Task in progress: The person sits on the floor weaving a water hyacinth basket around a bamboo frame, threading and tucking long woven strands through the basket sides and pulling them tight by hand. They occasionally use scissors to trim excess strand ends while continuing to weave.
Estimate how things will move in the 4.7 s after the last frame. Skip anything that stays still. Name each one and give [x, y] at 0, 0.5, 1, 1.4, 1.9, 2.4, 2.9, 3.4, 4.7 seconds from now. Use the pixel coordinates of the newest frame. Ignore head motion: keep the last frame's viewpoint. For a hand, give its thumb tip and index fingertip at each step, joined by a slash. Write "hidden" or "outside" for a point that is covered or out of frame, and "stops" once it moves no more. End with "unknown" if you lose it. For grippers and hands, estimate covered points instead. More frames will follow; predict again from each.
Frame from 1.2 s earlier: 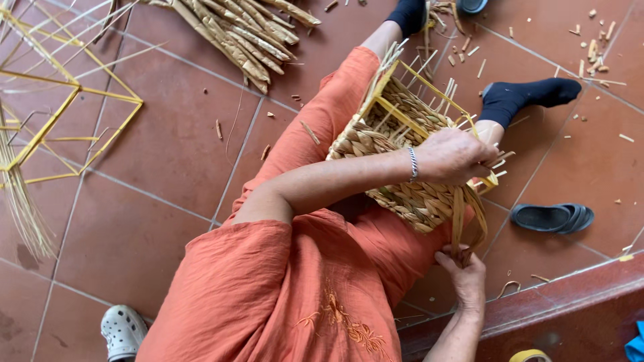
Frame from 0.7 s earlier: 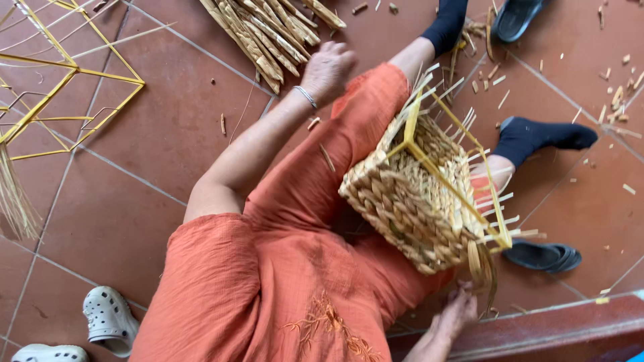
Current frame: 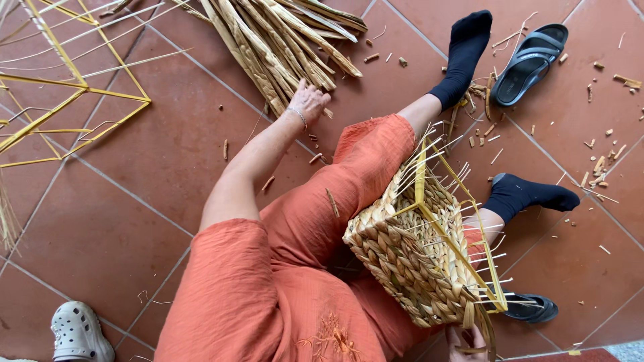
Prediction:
woven water hyacinth basket with yellow frame: [421, 243] [421, 243] [421, 243] [421, 243] [403, 248] [403, 253] [400, 248] [407, 256] [403, 253]
long dried water hyacinth strand: hidden [270, 94] [298, 261] [380, 336] outside [444, 317] [466, 348] [459, 349] outside
left hand: [326, 94]/[325, 89] [336, 139]/[333, 136] [367, 324]/[381, 321] [403, 338]/[410, 336] [445, 313]/[459, 312] [429, 326]/[443, 330] [426, 317]/[434, 320] [445, 309]/[507, 320] [453, 308]/[461, 303]
right hand: [445, 313]/[467, 301] [426, 337]/[441, 327] outside/[409, 350] outside outside [454, 334]/[457, 338] [440, 320]/[454, 332] [417, 349]/[441, 352] [449, 350]/[464, 349]

